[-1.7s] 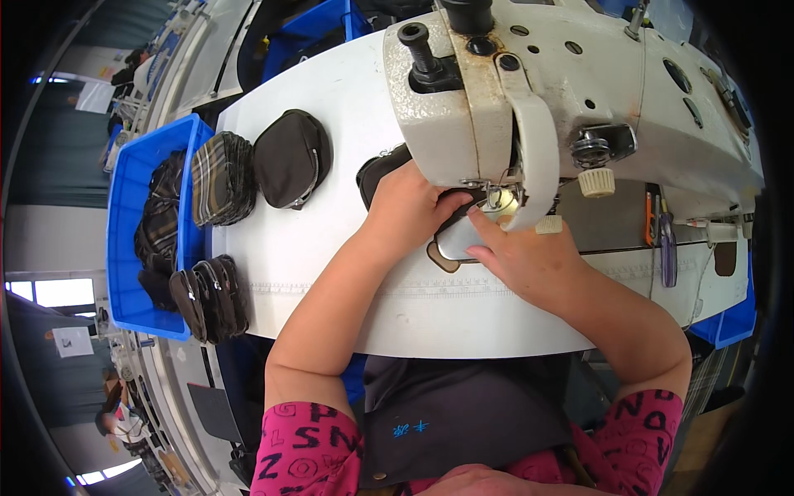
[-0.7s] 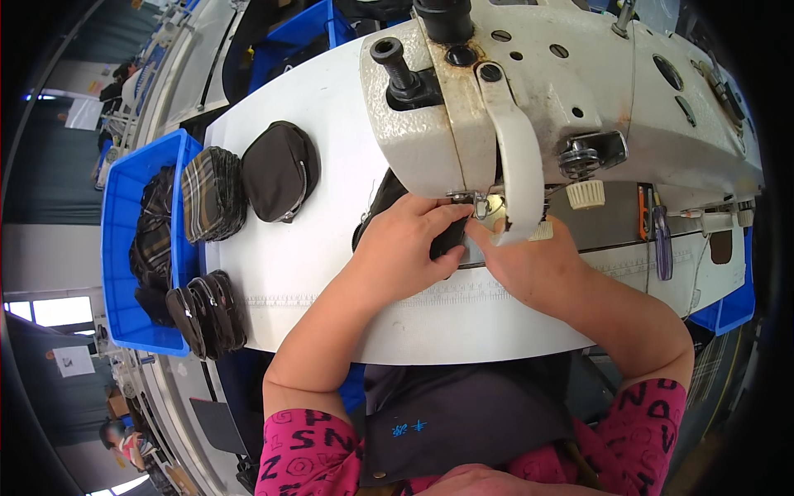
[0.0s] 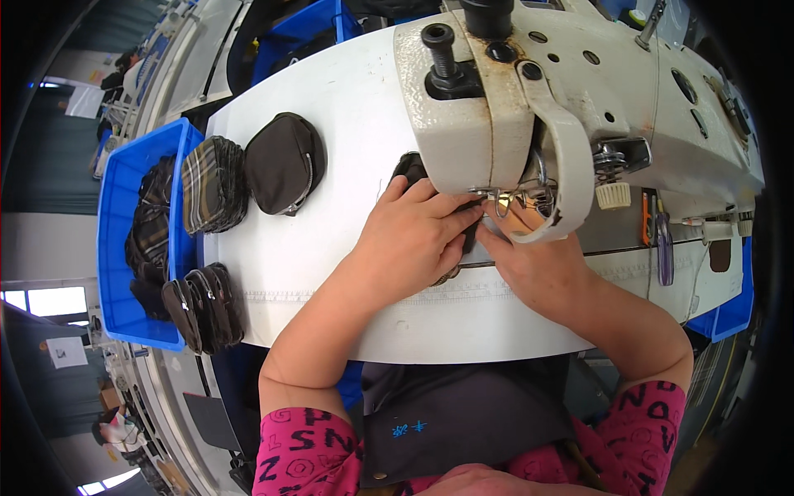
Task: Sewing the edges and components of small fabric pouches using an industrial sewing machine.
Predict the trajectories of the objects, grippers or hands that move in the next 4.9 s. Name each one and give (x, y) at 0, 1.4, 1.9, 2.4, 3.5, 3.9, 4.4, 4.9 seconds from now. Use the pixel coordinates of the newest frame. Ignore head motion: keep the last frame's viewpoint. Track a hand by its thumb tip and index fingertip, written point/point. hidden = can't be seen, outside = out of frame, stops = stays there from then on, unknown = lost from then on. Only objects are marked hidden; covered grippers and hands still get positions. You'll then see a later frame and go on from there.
dark fabric pouch with plaid lining: (414, 176) (432, 204) (431, 215) (416, 198) (404, 184) (400, 185) (396, 182) (396, 180)
left hand: (456, 240)/(474, 212) (444, 263)/(477, 232) (454, 277)/(483, 243) (457, 256)/(478, 220) (457, 226)/(468, 208) (452, 226)/(471, 205) (459, 241)/(467, 215) (461, 219)/(470, 207)
right hand: (508, 252)/(489, 226) (508, 275)/(485, 256) (516, 274)/(497, 258) (510, 268)/(492, 250) (509, 253)/(482, 231) (510, 257)/(478, 229) (508, 248)/(479, 218) (490, 249)/(479, 217)

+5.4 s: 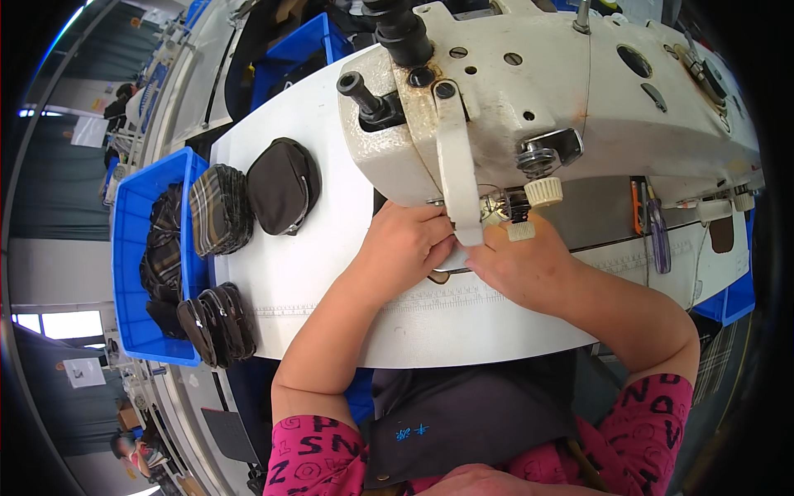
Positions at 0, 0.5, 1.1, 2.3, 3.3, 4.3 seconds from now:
left hand: (445, 241)/(463, 223) (447, 238)/(462, 223) (449, 237)/(464, 216) (441, 231)/(457, 215) (458, 229)/(463, 209) (458, 237)/(465, 215)
right hand: (475, 264)/(470, 242) (479, 262)/(475, 245) (474, 259)/(472, 239) (473, 263)/(461, 234) (485, 253)/(470, 228) (493, 252)/(478, 235)

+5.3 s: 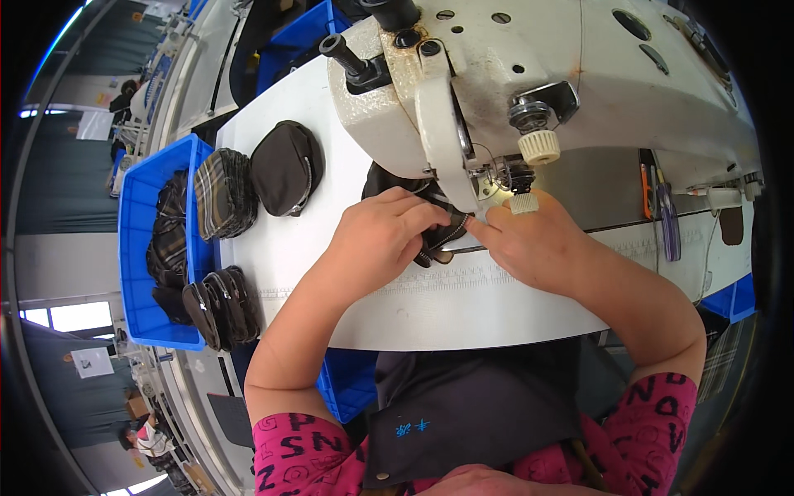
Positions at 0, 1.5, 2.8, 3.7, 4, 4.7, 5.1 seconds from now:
dark fabric pouch with plaid lining: (403, 188) (387, 204) (430, 195) (432, 229) (429, 223) (430, 223) (419, 205)
left hand: (418, 237)/(431, 228) (451, 246)/(463, 230) (451, 244)/(448, 222) (417, 221)/(421, 204) (410, 213)/(412, 197) (416, 215)/(419, 204) (442, 241)/(458, 222)
right hand: (496, 244)/(481, 229) (472, 330)/(471, 325) (562, 421)/(526, 429) (497, 252)/(465, 230) stops

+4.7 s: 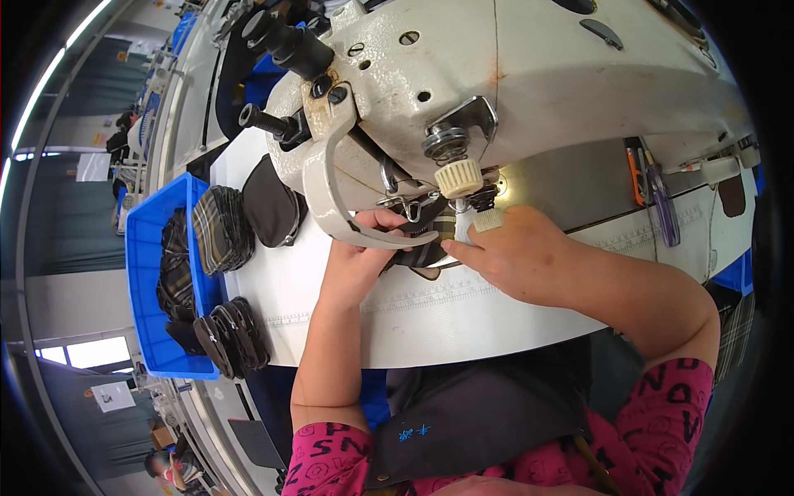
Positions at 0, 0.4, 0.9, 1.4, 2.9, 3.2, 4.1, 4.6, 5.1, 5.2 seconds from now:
dark fabric pouch with plaid lining: (416, 241) (403, 224) (372, 226) (370, 227) (380, 215) (378, 208) (367, 203) (366, 208) stops
left hand: (401, 235)/(403, 223) (430, 256)/(442, 237) (435, 262)/(438, 243) (436, 264)/(438, 247) (445, 254)/(459, 228) (445, 243)/(457, 219) (442, 235)/(453, 217) (439, 237)/(451, 214) (444, 233)/(454, 210) (446, 234)/(456, 211)
right hand: (483, 263)/(452, 244) (482, 264)/(456, 246) (483, 278)/(460, 261) (484, 280)/(460, 262) (491, 270)/(466, 251) (489, 263)/(464, 241) (492, 259)/(459, 236) stops

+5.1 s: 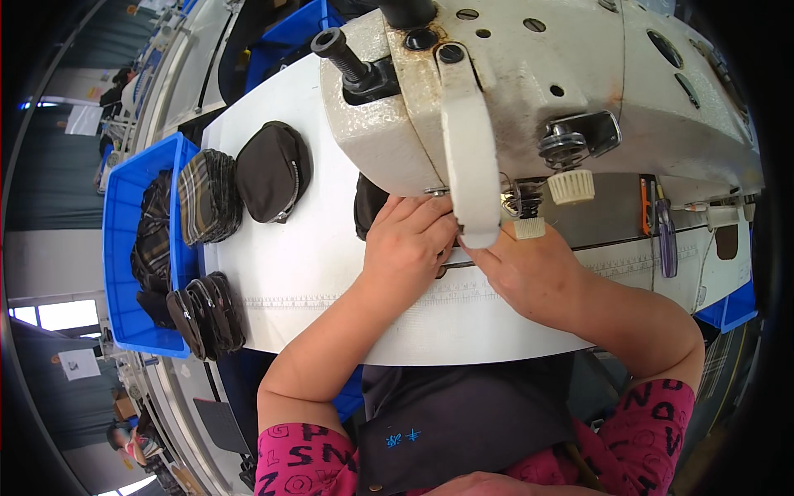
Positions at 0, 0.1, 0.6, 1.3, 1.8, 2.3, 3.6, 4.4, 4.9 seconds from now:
dark fabric pouch with plaid lining: (376, 197) (377, 196) (389, 188) (385, 183) (378, 185) (378, 185) (371, 187) (360, 184) (358, 184)
left hand: (450, 232)/(466, 210) (452, 233)/(468, 211) (456, 239)/(468, 208) (445, 240)/(455, 211) (449, 244)/(463, 219) (445, 255)/(463, 223) (435, 213)/(437, 202) (439, 212)/(443, 201) (437, 214)/(443, 204)
right hand: (495, 265)/(466, 235) (497, 265)/(468, 235) (502, 263)/(472, 233) (499, 245)/(474, 220) (493, 258)/(473, 236) (494, 260)/(477, 238) (494, 246)/(465, 216) (488, 243)/(474, 226) (486, 243)/(484, 231)

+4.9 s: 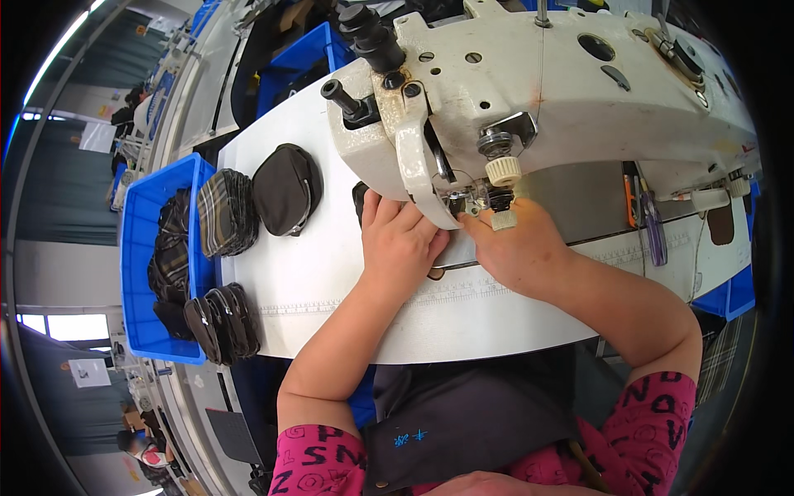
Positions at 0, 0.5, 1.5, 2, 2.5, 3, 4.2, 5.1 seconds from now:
dark fabric pouch with plaid lining: (363, 197) (370, 199) (375, 198) (377, 198) (377, 199) (378, 206) (389, 227) (429, 241)
left hand: (436, 222)/(440, 213) (442, 227)/(448, 213) (446, 233)/(457, 219) (449, 228)/(461, 215) (450, 236)/(460, 213) (444, 235)/(454, 214) (462, 235)/(457, 222) (455, 231)/(458, 216)
right hand: (482, 247)/(480, 237) (482, 245)/(471, 231) (490, 253)/(471, 222) (492, 254)/(471, 229) (491, 248)/(469, 224) (486, 245)/(465, 224) (496, 246)/(480, 229) (496, 248)/(494, 244)

